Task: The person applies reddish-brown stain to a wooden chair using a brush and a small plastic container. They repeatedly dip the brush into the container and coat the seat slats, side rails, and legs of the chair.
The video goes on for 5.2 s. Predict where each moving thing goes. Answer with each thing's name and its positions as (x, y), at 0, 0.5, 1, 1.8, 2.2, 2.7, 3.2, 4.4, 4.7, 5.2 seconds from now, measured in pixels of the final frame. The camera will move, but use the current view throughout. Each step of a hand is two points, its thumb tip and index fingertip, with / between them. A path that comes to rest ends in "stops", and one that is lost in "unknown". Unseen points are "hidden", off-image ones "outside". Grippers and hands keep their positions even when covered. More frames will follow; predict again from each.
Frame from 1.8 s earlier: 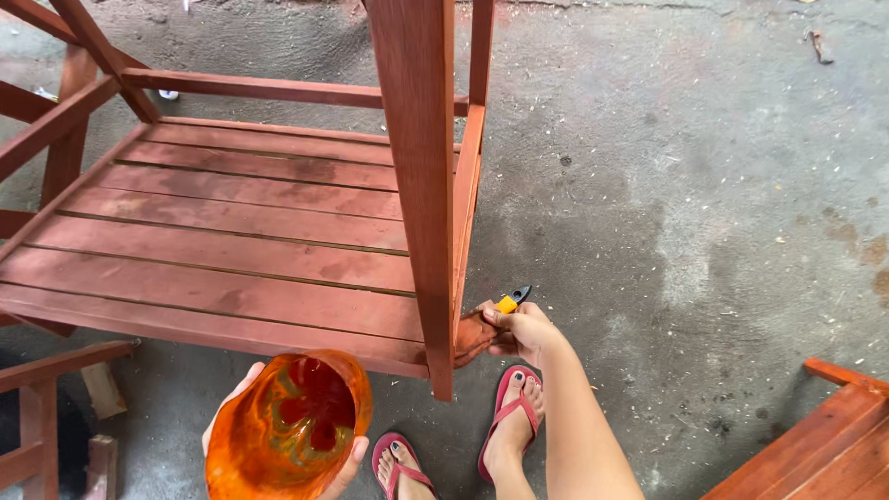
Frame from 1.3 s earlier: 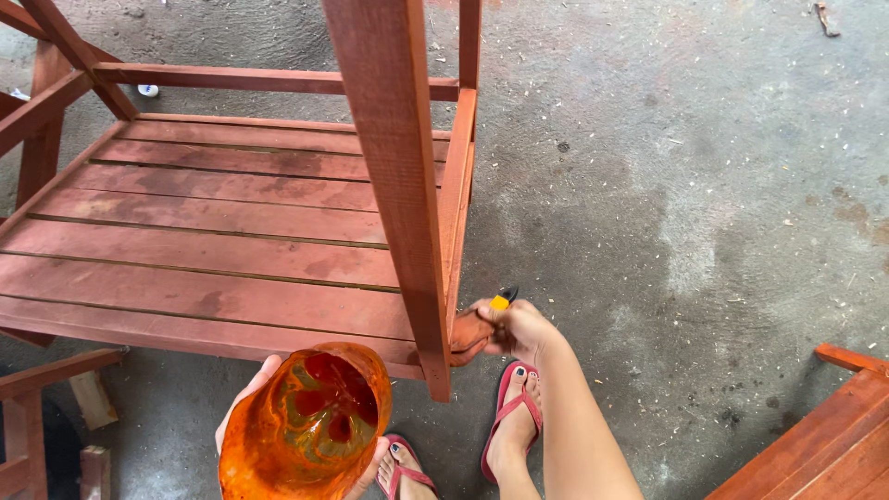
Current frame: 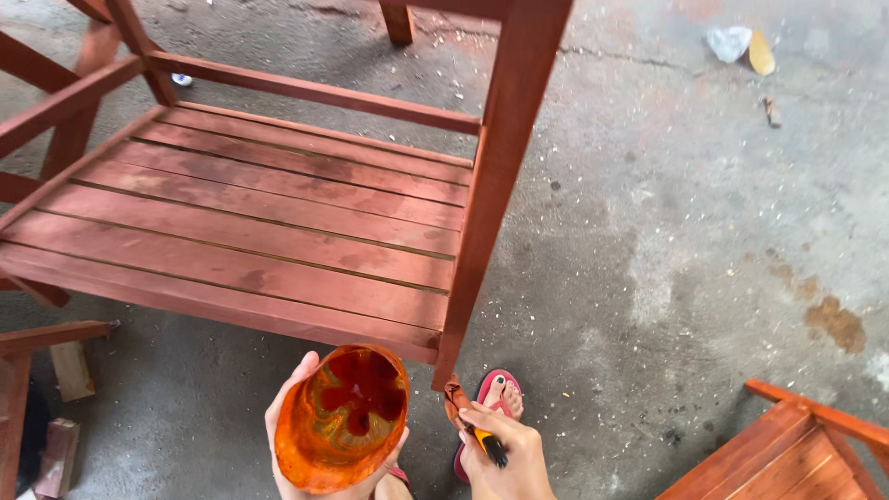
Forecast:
orange-stained cut plastic container: (342, 418) (305, 446) (293, 414) (140, 194) outside hidden hidden hidden hidden hidden
cloth-wrapped paintbrush with yellow and black handle: (472, 421) (438, 384) outside (506, 185) hidden outside outside hidden hidden outside
left hand: (408, 442)/(313, 370) (238, 431)/(281, 382) (252, 393)/(225, 325) (178, 108)/outside outside unknown
right hand: (476, 436)/(473, 414) (457, 400)/(424, 380) unknown

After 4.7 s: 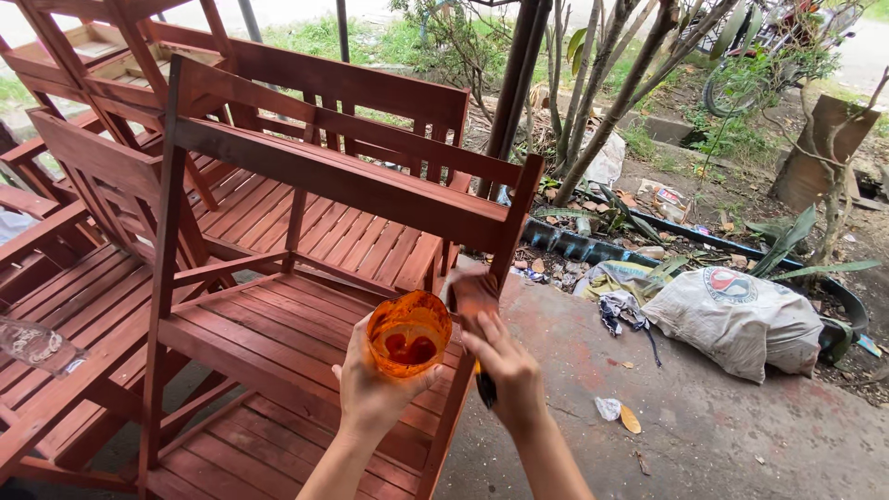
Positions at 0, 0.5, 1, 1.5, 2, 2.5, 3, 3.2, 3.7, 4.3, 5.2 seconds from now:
orange-stained cut plastic container: (408, 335) (327, 370) (283, 438) outside outside outside outside outside outside outside outside
cloth-wrapped paintbrush with yellow and black handle: (479, 331) (432, 474) outside outside outside outside outside outside outside outside (135, 432)
left hand: (442, 368)/(391, 313) (341, 411)/(312, 331) (289, 493)/(274, 399) outside outside outside outside outside outside outside outside
right hand: (484, 356)/(470, 333) (431, 487)/(426, 463) outside outside outside outside outside outside outside outside (128, 433)/(163, 409)

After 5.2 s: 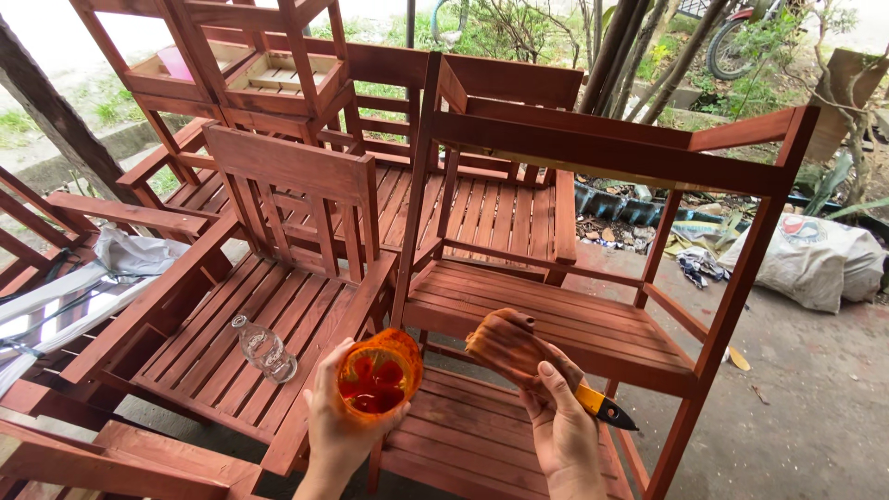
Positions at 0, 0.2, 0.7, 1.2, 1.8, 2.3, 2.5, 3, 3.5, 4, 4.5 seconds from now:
orange-stained cut plastic container: (378, 376) (411, 371) (446, 384) (475, 429) (442, 456) (404, 458) (401, 464) (364, 442) (356, 436) (353, 433) (347, 445)
cloth-wrapped paintbrush with yellow and black handle: (542, 368) (546, 348) (540, 366) (569, 412) (484, 484) (444, 488) (434, 494) (448, 403) (434, 386) (433, 377) (416, 441)
left hand: (404, 405)/(349, 346) (435, 403)/(384, 335) (465, 416)/(425, 347) (493, 452)/(451, 392) (450, 473)/(428, 418) (401, 460)/(399, 435) (403, 474)/(384, 437) (380, 465)/(344, 415) (374, 456)/(339, 408) (374, 451)/(336, 405) (369, 462)/(330, 420)
right hand: (547, 367)/(551, 348) (537, 352)/(545, 327) (523, 377)/(527, 344) (557, 413)/(565, 389) (460, 486)/(465, 453) (417, 486)/(422, 457) (416, 498)/(422, 468) (456, 394)/(457, 393) (440, 378)/(439, 383) (439, 375)/(441, 379) (416, 425)/(418, 431)

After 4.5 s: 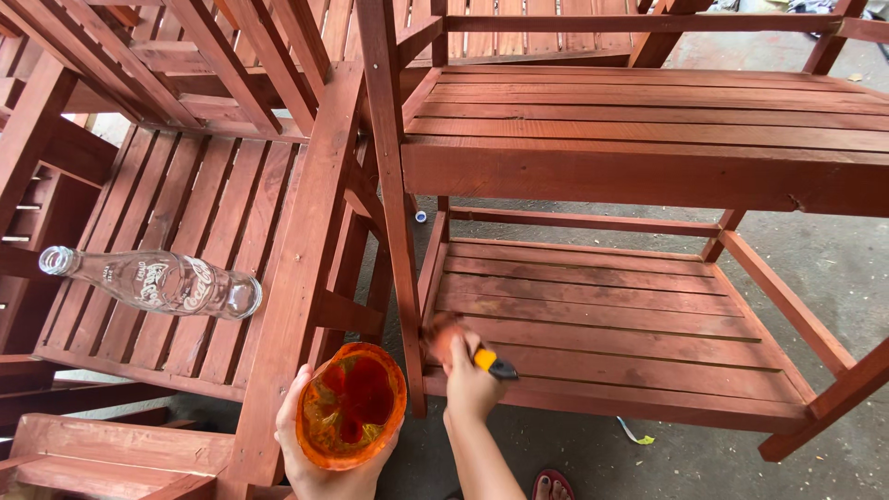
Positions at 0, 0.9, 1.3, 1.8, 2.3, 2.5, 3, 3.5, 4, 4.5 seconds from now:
orange-stained cut plastic container: (350, 407) (340, 428) (335, 431) (344, 427) (430, 434) (482, 440) (571, 441) (696, 466) (761, 476) (645, 456)
cloth-wrapped paintbrush with yellow and black handle: (465, 350) (465, 331) (454, 336) (467, 297) (575, 402) (639, 455) outside outside outside outside
left hand: (397, 420)/(304, 376) (388, 442)/(291, 395) (384, 448)/(287, 399) (393, 445)/(290, 395) (463, 456)/(383, 392) (505, 470)/(438, 392) (584, 474)/(544, 381) (683, 482)/(682, 409) (740, 473)/(753, 435) (661, 488)/(609, 414)
right hand: (460, 328)/(465, 334) (452, 320)/(460, 319) (442, 314)/(447, 311) (466, 278)/(472, 285) (581, 402)/(589, 383) (641, 458)/(653, 426) outside outside outside outside/(761, 489)

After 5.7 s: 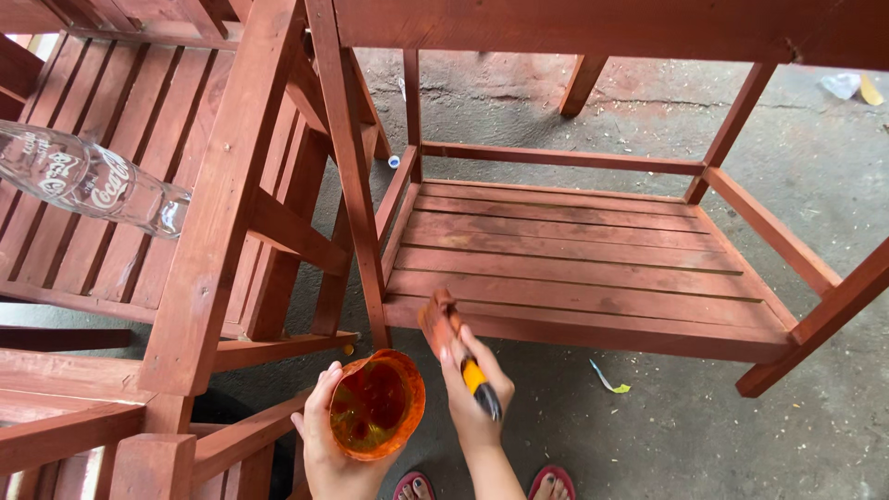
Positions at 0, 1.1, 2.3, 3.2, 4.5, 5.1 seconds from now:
orange-stained cut plastic container: (374, 406) (366, 397) (532, 383) (661, 358) (498, 317) (411, 331)
cloth-wrapped paintbrush with yellow and black handle: (460, 353) (454, 294) (613, 329) (733, 351) (643, 325) (747, 337)
left hand: (401, 430)/(333, 372) (396, 418)/(321, 365) (556, 417)/(491, 346) (664, 384)/(630, 307) (522, 344)/(463, 289) (432, 359)/(376, 299)
right hand: (447, 351)/(462, 329) (442, 290)/(455, 276) (606, 338)/(610, 315) (727, 375)/(727, 333) (648, 332)/(646, 307) (733, 328)/(760, 328)

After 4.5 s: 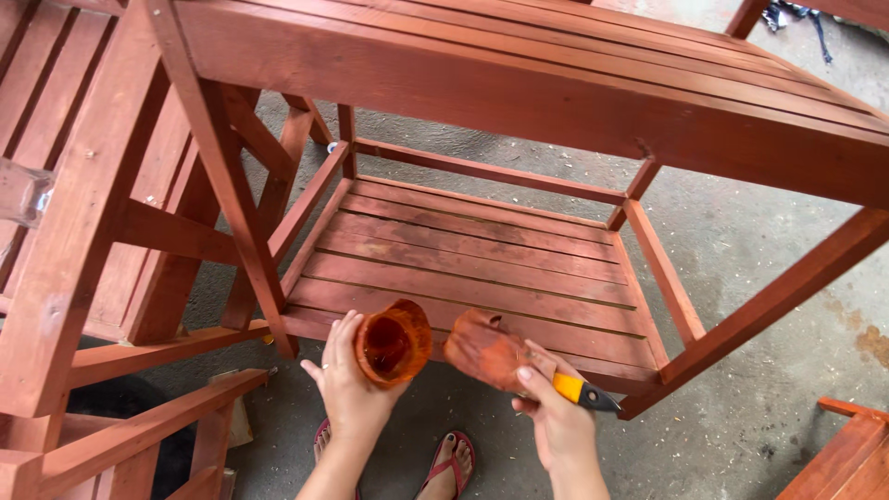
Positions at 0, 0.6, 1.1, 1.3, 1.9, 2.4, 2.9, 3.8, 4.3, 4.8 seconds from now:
orange-stained cut plastic container: (392, 344) (300, 353) (246, 364) (251, 356) (221, 343) (286, 347) (374, 353) (473, 356) (424, 324) (328, 295)
cloth-wrapped paintbrush with yellow and black handle: (525, 364) (625, 374) (356, 312) (348, 301) (332, 285) (583, 333) (483, 330) (549, 346) (564, 345) (569, 351)
left hand: (413, 371)/(359, 315) (320, 380)/(266, 320) (275, 385)/(204, 333) (277, 380)/(211, 330) (251, 367)/(172, 315) (313, 376)/(243, 315) (395, 386)/(338, 321) (493, 388)/(438, 320) (465, 375)/(384, 281) (409, 397)/(277, 230)
right hand: (526, 372)/(533, 345) (614, 365)/(638, 366) (349, 318)/(358, 297) (342, 295)/(352, 286) (316, 284)/(332, 262) (576, 321)/(602, 332) (472, 336)/(477, 312) (535, 350)/(546, 328) (571, 311)/(569, 321) (600, 295)/(584, 332)

